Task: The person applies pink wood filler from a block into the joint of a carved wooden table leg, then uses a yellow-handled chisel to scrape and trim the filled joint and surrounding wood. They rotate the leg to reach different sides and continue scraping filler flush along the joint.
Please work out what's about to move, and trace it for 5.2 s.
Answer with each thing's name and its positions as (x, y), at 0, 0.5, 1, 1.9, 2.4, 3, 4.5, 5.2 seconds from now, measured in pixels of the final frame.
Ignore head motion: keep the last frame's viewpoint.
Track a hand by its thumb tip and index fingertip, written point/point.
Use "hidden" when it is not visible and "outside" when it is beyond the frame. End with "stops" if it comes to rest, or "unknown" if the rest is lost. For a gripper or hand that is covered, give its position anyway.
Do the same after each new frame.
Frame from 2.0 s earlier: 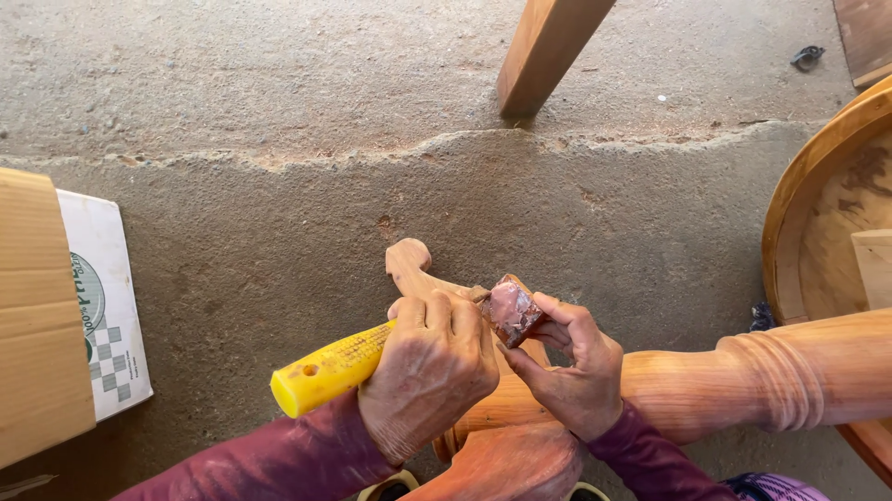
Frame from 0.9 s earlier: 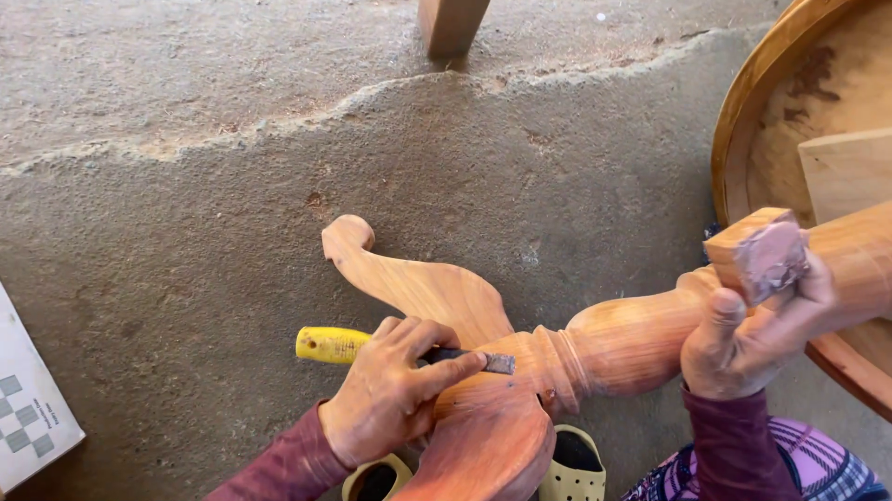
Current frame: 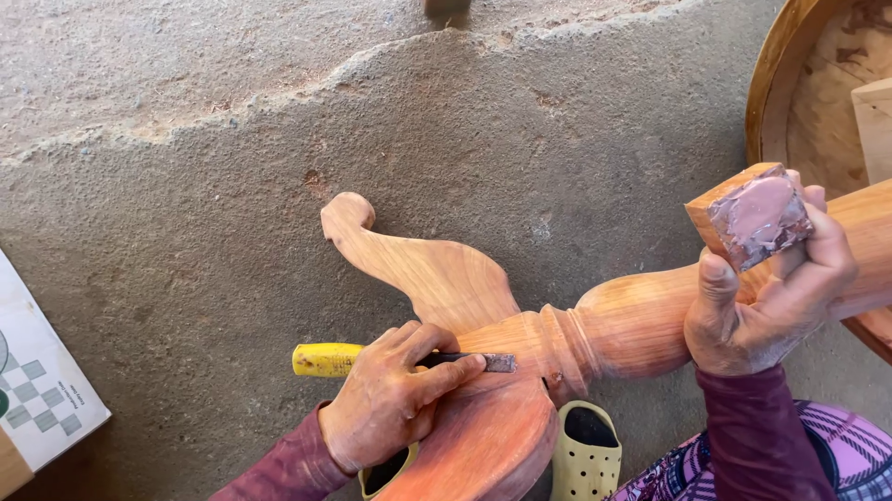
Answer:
yellow-handled chisel: (397, 362) (395, 362) (369, 356) (375, 382) (348, 387) (377, 366) stops
wood block with pink filler: (751, 214) (749, 213) (744, 211) (732, 201) (730, 201) stops
left hand: (447, 396)/(480, 367) (436, 408)/(479, 365) (452, 388)/(472, 349) (478, 406)/(462, 384) (450, 403)/(432, 390) (431, 393)/(463, 355) (434, 401)/(461, 364) (460, 394)/(468, 356)
right hand: (702, 267)/(809, 217) (694, 264)/(802, 218) (696, 261)/(801, 211) (691, 253)/(783, 207) (689, 255)/(783, 208) (690, 254)/(781, 208) stops

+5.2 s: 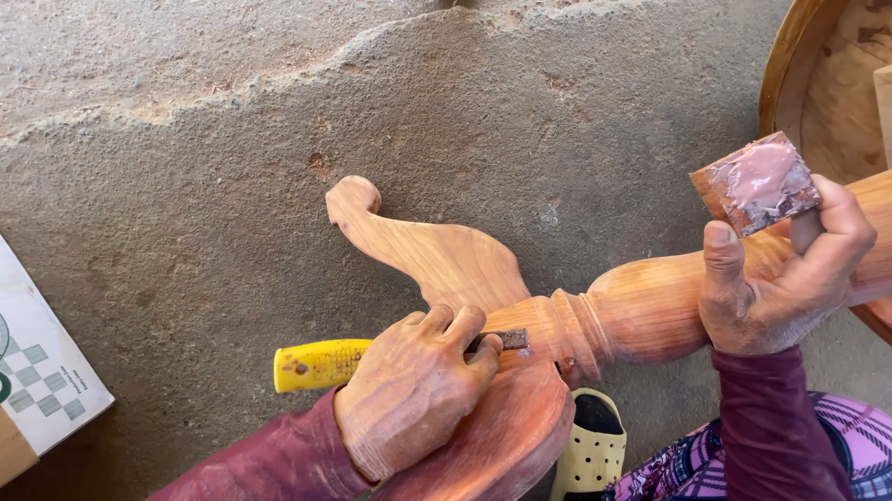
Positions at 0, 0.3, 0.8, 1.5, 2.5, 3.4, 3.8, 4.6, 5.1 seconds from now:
yellow-handled chisel: (387, 356) (364, 359) (382, 351) (391, 359) (403, 336) (411, 287) (416, 285) (398, 304) (357, 343)
left hand: (476, 384)/(483, 346) (448, 387)/(451, 362) (454, 378)/(481, 338) (478, 384)/(493, 348) (450, 386)/(489, 337) (466, 374)/(494, 344) (463, 376)/(490, 350) (469, 386)/(472, 354) (449, 361)/(496, 305)

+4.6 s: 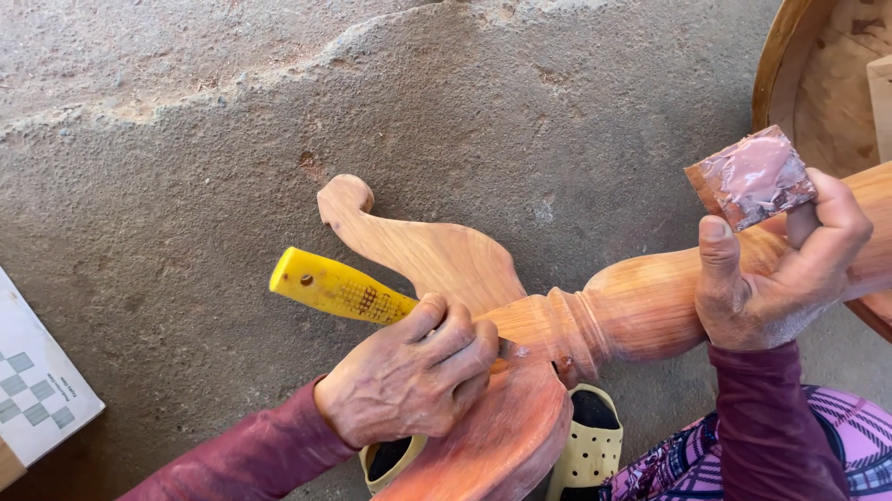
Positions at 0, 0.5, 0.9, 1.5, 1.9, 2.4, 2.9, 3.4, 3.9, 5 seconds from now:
yellow-handled chisel: (393, 308) (351, 348) (374, 369) (385, 381) (355, 392) (384, 374) (379, 381) (388, 376) (341, 368) (336, 402)
wood block with pink filler: (750, 178) (748, 181) (744, 179) (743, 177) (743, 177) (739, 178) (735, 179) (738, 179) (756, 192) (731, 186)
left hand: (465, 389)/(468, 357) (444, 365)/(491, 307) (470, 385)/(470, 346) (489, 406)/(468, 387) (464, 414)/(443, 395) (491, 407)/(480, 386) (490, 411)/(488, 385) (498, 404)/(482, 388) (433, 393)/(439, 368) (378, 427)/(420, 384)
right hand: (708, 234)/(807, 186) (705, 237)/(801, 188) (701, 233)/(798, 185) (698, 231)/(800, 182) (698, 235)/(796, 184) (699, 231)/(793, 184) (695, 230)/(790, 186) (698, 234)/(790, 189) (715, 237)/(777, 195) (716, 230)/(725, 209)

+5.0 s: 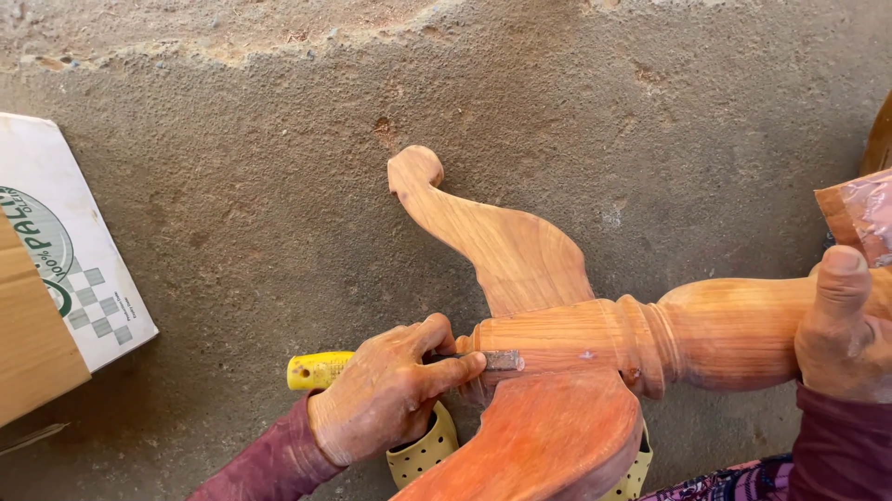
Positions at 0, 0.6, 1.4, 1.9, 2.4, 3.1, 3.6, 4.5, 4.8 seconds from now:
yellow-handled chisel: (397, 366) (398, 367) (390, 349) (384, 314) (369, 365) (412, 378) (399, 386) (388, 361) (355, 370)
wood block with pink filler: (860, 216) (863, 220) (858, 215) (853, 219) (857, 218) (854, 216) (855, 220) (842, 210) (838, 216)
left hand: (432, 398)/(483, 364) (425, 395)/(479, 346) (456, 404)/(486, 358) (450, 396)/(453, 374) (411, 389)/(484, 329) (448, 392)/(494, 356) (441, 414)/(486, 356) (473, 388)/(474, 357) (451, 392)/(446, 369)
right hand: (835, 260)/(842, 240) (831, 259)/(872, 222) (825, 256)/(853, 231) (827, 260)/(843, 234) (828, 258)/(845, 228) (831, 265)/(841, 236) (825, 258)/(859, 227) (820, 253)/(833, 223) (809, 254)/(827, 229)

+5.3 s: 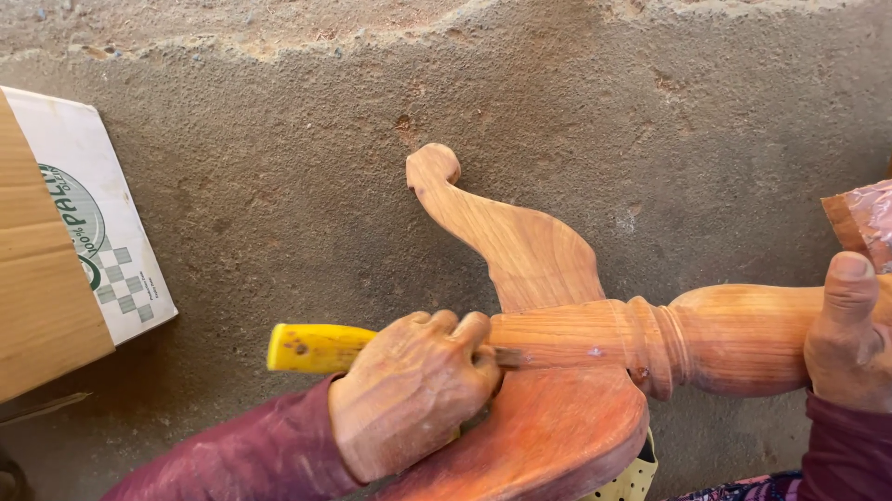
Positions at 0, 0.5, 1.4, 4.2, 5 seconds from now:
yellow-handled chisel: (383, 352) (390, 351) (373, 348) (390, 291) (314, 380)
wood block with pink filler: (863, 223) (858, 226) (890, 246) (749, 414) (749, 414)
carved wooden pedestal table: (797, 338) (797, 338) (797, 338) (886, 273) outside
left hand: (474, 386)/(470, 366) (479, 380)/(477, 356) (425, 354)/(442, 334) (395, 273)/(400, 258) (283, 343)/(306, 322)
right hand: (841, 266)/(846, 241) (854, 281)/(844, 271) (866, 303)/(852, 306) (707, 415)/(750, 429) (822, 389)/(862, 370)

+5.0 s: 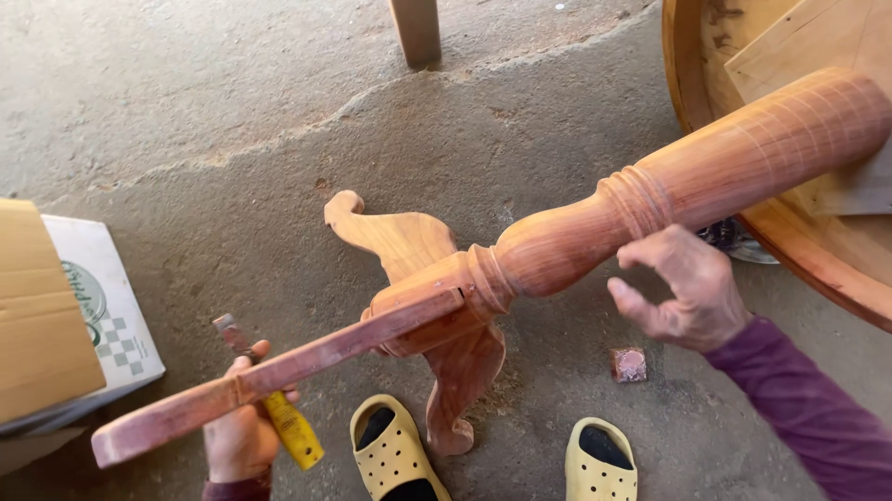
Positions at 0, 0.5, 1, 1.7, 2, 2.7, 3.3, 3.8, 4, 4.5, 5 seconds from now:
yellow-handled chisel: (270, 395) (297, 436) (321, 474) (447, 397) (482, 376) (495, 370) (467, 396) (482, 383) (474, 384) (359, 229) (423, 179)
wood block with pink filler: (629, 365) (629, 365) (629, 365) (592, 323) (588, 328) (583, 328) (566, 344) (585, 320) (594, 310) (591, 315) (615, 326)
right hand: (613, 282)/(627, 257) (640, 368)/(635, 305) (609, 364)/(611, 322) (603, 359)/(603, 297) (592, 365)/(599, 300) (586, 363)/(594, 302) (566, 373)/(577, 317) (598, 351)/(598, 294) (609, 340)/(605, 283) (605, 340)/(603, 292) (629, 352)/(629, 305)

